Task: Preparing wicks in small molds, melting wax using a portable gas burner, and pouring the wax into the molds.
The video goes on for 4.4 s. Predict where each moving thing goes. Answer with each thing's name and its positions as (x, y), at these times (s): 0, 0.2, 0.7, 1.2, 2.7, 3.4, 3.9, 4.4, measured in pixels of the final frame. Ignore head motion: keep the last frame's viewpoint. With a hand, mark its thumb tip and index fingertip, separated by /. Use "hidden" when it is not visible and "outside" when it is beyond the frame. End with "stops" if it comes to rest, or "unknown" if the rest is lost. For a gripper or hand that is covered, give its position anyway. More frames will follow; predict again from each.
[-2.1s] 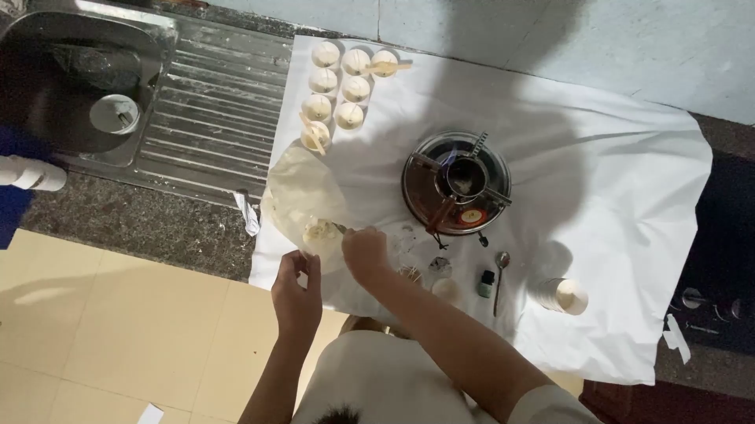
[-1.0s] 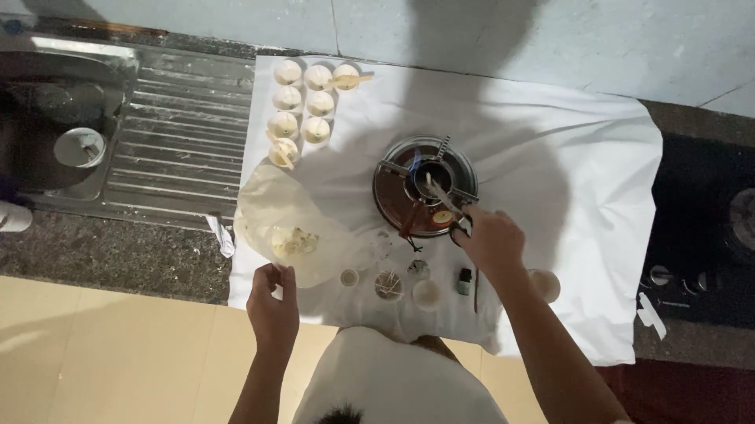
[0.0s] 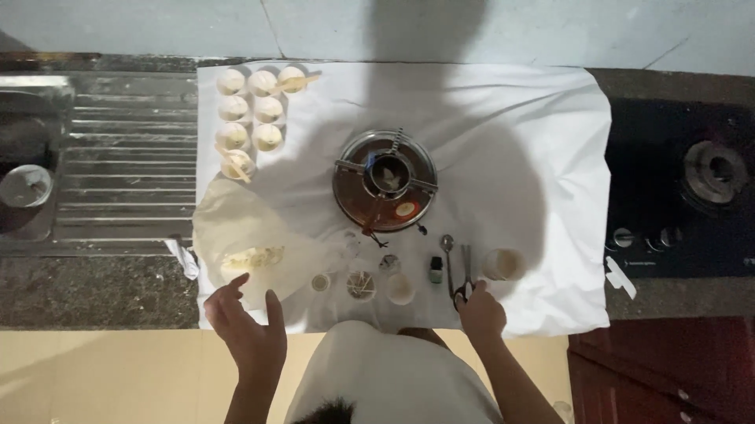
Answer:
metal spoon: (449, 261) (449, 261) (449, 261) (449, 261) (446, 261) (446, 262) (461, 258) (402, 178)
left hand: (268, 294)/(244, 277) (290, 298)/(284, 281) (315, 313)/(317, 299) (316, 311)/(317, 299) (345, 286)/(347, 274) (361, 274)/(358, 263) (371, 243)/(374, 247) (366, 250)/(365, 250)
right hand: (459, 296)/(475, 291) (462, 292)/(476, 288) (453, 271)/(456, 278) (446, 283)/(451, 291) (440, 288)/(443, 294) (441, 287)/(447, 287) (463, 291)/(465, 288) (415, 195)/(420, 197)

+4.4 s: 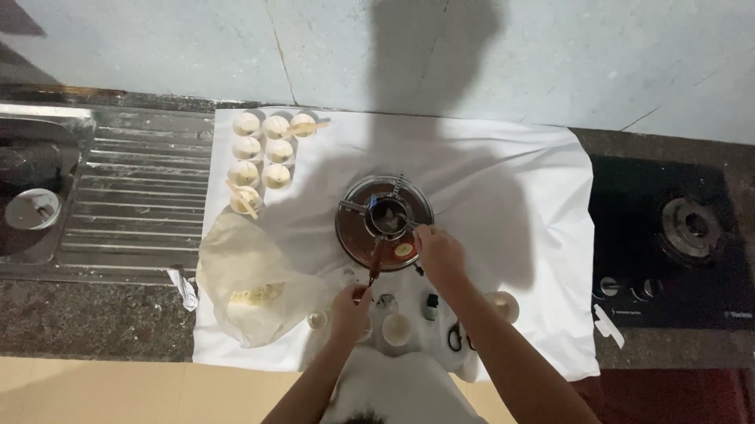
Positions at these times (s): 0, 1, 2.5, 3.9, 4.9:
left hand: (368, 290)/(367, 289) (361, 289)/(363, 288) (357, 293)/(357, 287) stops

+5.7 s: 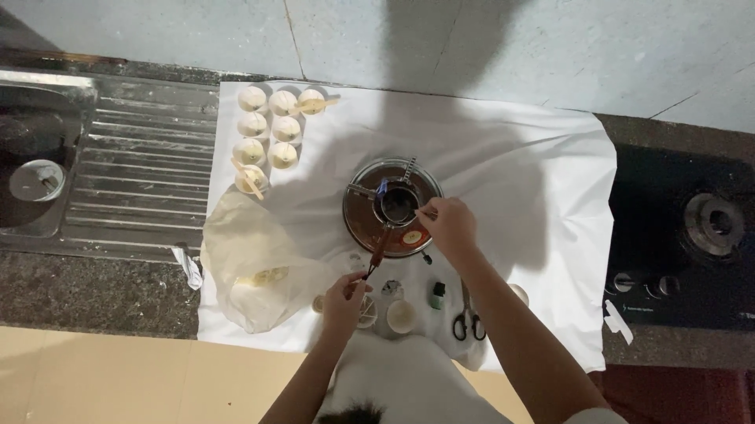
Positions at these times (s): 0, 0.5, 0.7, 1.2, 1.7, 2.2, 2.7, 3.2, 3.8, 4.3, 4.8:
metal spoon: (410, 210) (410, 216) (406, 217) (413, 222) (411, 222) (410, 223) (411, 219) (412, 221) (413, 226) (414, 226) (409, 221)
right hand: (420, 215)/(425, 214) (419, 224)/(424, 225) (414, 224)/(419, 226) (422, 225)/(427, 226) (417, 226)/(423, 226) (415, 229)/(420, 231) (418, 227)/(423, 227) (422, 230)/(426, 231) (423, 238)/(433, 243) (422, 236)/(429, 240) (418, 231)/(421, 230)

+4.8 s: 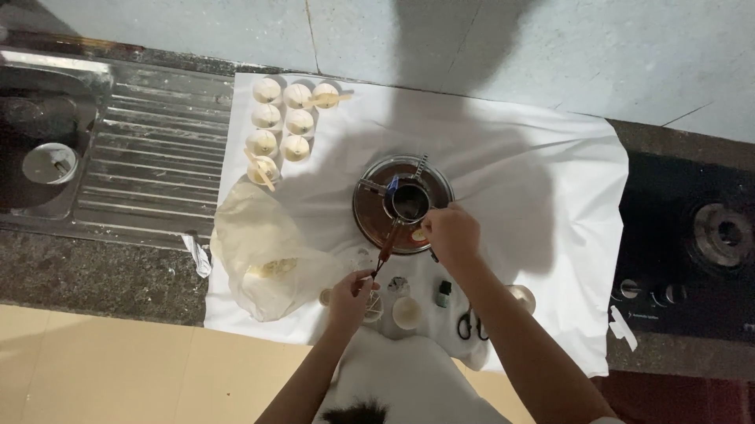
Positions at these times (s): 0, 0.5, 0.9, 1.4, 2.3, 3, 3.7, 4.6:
right hand: (426, 227)/(429, 227) (433, 228)/(438, 233) (436, 226)/(441, 227) (430, 212)/(435, 209) (426, 222)/(428, 219) (416, 232)/(421, 236) (429, 228)/(434, 227) (427, 213)/(431, 214)

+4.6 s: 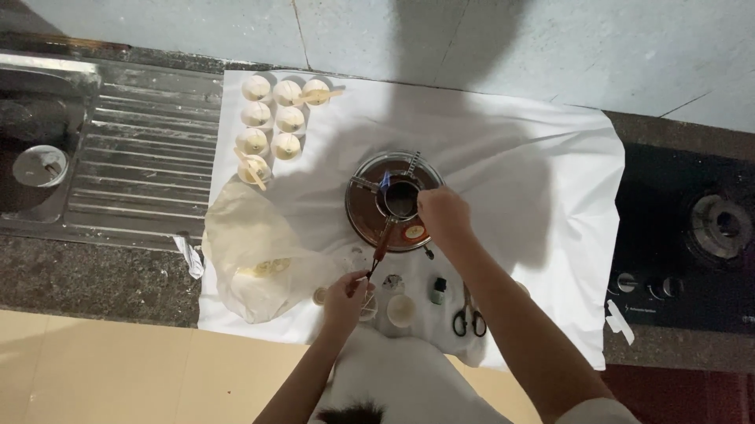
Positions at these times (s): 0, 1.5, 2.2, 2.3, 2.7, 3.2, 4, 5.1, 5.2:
right hand: (421, 209)/(425, 209) (417, 220)/(419, 224) (427, 223)/(434, 231) (425, 222)/(431, 232) (429, 216)/(431, 216) (421, 225)/(428, 232) (415, 222)/(419, 220) (421, 212)/(423, 210) (425, 216)/(428, 216)

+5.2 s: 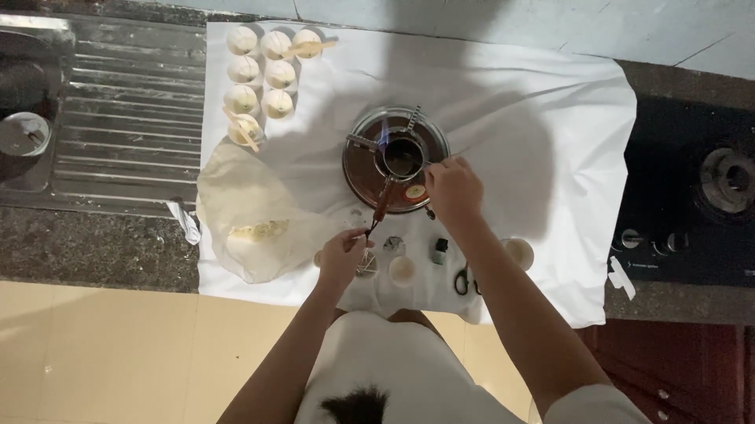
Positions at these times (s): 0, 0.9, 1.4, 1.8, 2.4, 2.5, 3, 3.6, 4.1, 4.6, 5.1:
metal spoon: (416, 166) (417, 171) (415, 171) (412, 175) (415, 171) (416, 171) (434, 190) (460, 198) (465, 254) (452, 248) (454, 240)
left hand: (362, 241)/(364, 232) (363, 240)/(366, 231) (363, 240)/(364, 231) (362, 242)/(363, 234) (359, 241)/(362, 232) (357, 240)/(360, 230) (357, 242)/(359, 233) (365, 243)/(363, 238) (340, 281)/(342, 272) (329, 301)/(335, 289) (331, 297)/(342, 293)
right hand: (427, 174)/(431, 174) (427, 181)/(433, 181) (424, 184)/(428, 184) (421, 183)/(425, 183) (419, 191)/(426, 191) (423, 189)/(427, 190) (443, 198)/(446, 200) (470, 214)/(465, 215) (462, 285)/(465, 287) (449, 282)/(463, 285) (426, 258)/(438, 263)

